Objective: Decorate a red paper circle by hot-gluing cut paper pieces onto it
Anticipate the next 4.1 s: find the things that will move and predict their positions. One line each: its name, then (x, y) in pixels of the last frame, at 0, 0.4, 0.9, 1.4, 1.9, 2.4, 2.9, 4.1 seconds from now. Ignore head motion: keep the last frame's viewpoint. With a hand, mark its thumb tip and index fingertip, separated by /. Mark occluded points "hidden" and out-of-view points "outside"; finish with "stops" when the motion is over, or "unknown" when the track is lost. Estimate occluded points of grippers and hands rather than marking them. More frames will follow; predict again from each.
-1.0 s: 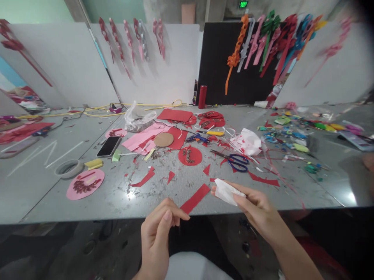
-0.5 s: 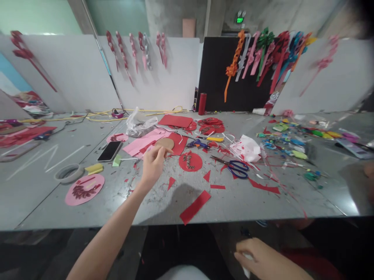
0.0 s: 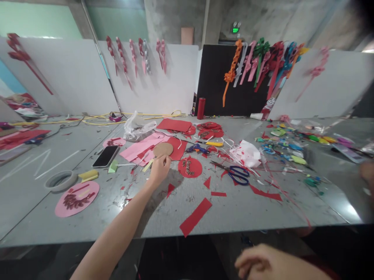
crumpled white wrapper with red marks: (245, 154) (244, 153) (224, 143) (208, 130) (194, 118) stops
left hand: (168, 157)/(171, 163) (167, 159)/(170, 165) (168, 159)/(169, 166) (167, 159)/(168, 166) (170, 161)/(171, 167) (174, 163)/(175, 168) unknown

